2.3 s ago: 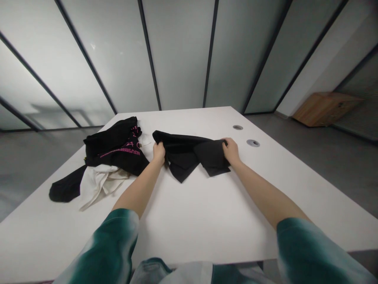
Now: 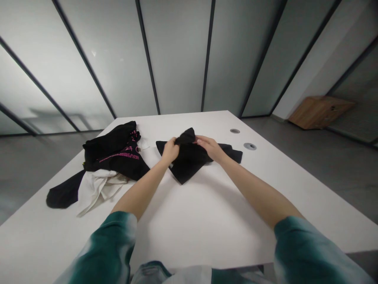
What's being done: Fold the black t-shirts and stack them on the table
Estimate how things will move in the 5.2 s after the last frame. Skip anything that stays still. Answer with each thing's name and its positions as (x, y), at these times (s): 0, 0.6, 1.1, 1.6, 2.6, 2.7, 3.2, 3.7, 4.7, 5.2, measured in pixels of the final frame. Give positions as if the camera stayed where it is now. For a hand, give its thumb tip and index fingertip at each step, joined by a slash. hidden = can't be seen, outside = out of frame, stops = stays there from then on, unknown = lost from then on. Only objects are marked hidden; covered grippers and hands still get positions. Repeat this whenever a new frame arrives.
black Nike t-shirt: (190, 158) (148, 161) (121, 163) (108, 164) stops
right hand: (197, 140)/(192, 139) (229, 142)/(227, 147) (222, 147)/(221, 152) (220, 151)/(218, 155) (204, 153)/(203, 148) (205, 153)/(204, 148) (197, 162)/(202, 151) (197, 162)/(202, 151) unknown

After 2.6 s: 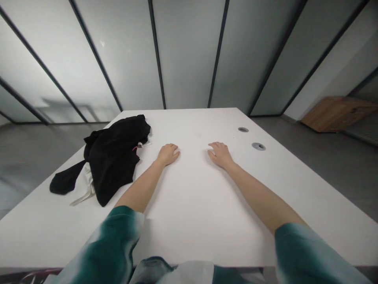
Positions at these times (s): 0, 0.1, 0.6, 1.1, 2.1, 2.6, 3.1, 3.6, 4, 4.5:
left hand: (179, 150)/(177, 145) (178, 151)/(176, 146) (186, 157)/(179, 147) unknown
right hand: (210, 150)/(209, 145) (211, 151)/(210, 145) (203, 158)/(207, 148) (202, 159)/(208, 148) unknown

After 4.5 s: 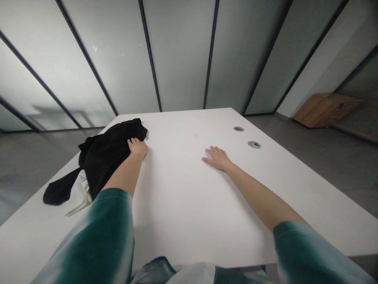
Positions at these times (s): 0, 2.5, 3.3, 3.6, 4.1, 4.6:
black Nike t-shirt: (110, 155) (207, 150) (199, 146) (198, 146) (204, 147) (203, 147)
left hand: (145, 146)/(143, 143) (157, 123)/(153, 118) (173, 152)/(172, 151) (175, 157)/(170, 150) (191, 162)/(189, 155) (191, 160)/(184, 151)

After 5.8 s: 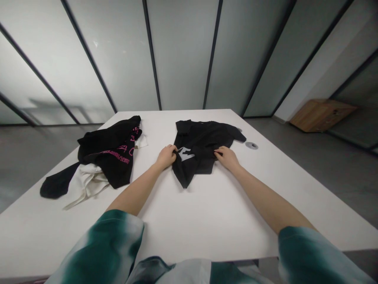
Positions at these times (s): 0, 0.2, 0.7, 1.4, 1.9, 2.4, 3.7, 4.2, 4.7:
black Nike t-shirt: (201, 147) (201, 145) (203, 146) (203, 149) (196, 149) (195, 148) (198, 158) (196, 159) (197, 169)
left hand: (173, 155)/(178, 153) (170, 152)/(172, 150) (156, 144)/(156, 141) (181, 172)/(182, 151) (174, 163)/(171, 149) (176, 162)/(172, 148) (178, 156)/(173, 146) (177, 153)/(172, 145) (174, 148)/(169, 143)
right hand: (216, 153)/(212, 153) (221, 148)/(217, 146) (246, 143)/(244, 141) (217, 153)/(219, 151) (215, 160)/(215, 147) (216, 157)/(214, 163) (215, 152)/(217, 149) (207, 154)/(212, 146) (221, 142)/(224, 142)

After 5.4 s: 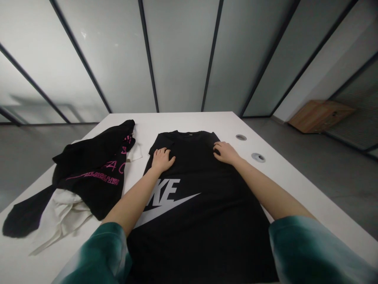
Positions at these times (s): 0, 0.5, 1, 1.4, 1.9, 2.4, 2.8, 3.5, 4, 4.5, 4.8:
left hand: (174, 157)/(171, 151) (174, 157)/(170, 152) (174, 158)/(170, 152) (174, 158)/(171, 152) (174, 157)/(170, 152) (171, 156)/(169, 152) (166, 155)/(164, 151) (147, 141)/(144, 136) (179, 156)/(177, 148) (175, 149)/(171, 141) (176, 148)/(173, 142)
right hand: (216, 152)/(213, 149) (222, 148)/(220, 146) (240, 138)/(238, 137) (208, 151)/(207, 149) (203, 154)/(206, 146) (210, 154)/(209, 150) (215, 151)/(212, 152) (214, 153)/(211, 153) stops

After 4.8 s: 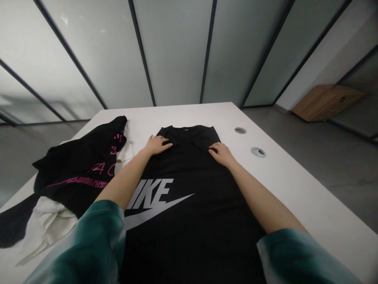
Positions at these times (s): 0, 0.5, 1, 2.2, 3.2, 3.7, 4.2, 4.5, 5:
black Nike t-shirt: (189, 189) (190, 189) (189, 189) (189, 188) (189, 167) (188, 168) (187, 156) stops
right hand: (209, 150)/(207, 149) (209, 150)/(208, 149) (209, 150)/(207, 150) (206, 153)/(206, 146) (200, 139)/(201, 133) (222, 165)/(220, 156) (212, 159)/(213, 149) (226, 154)/(225, 148) (225, 166)/(228, 163)

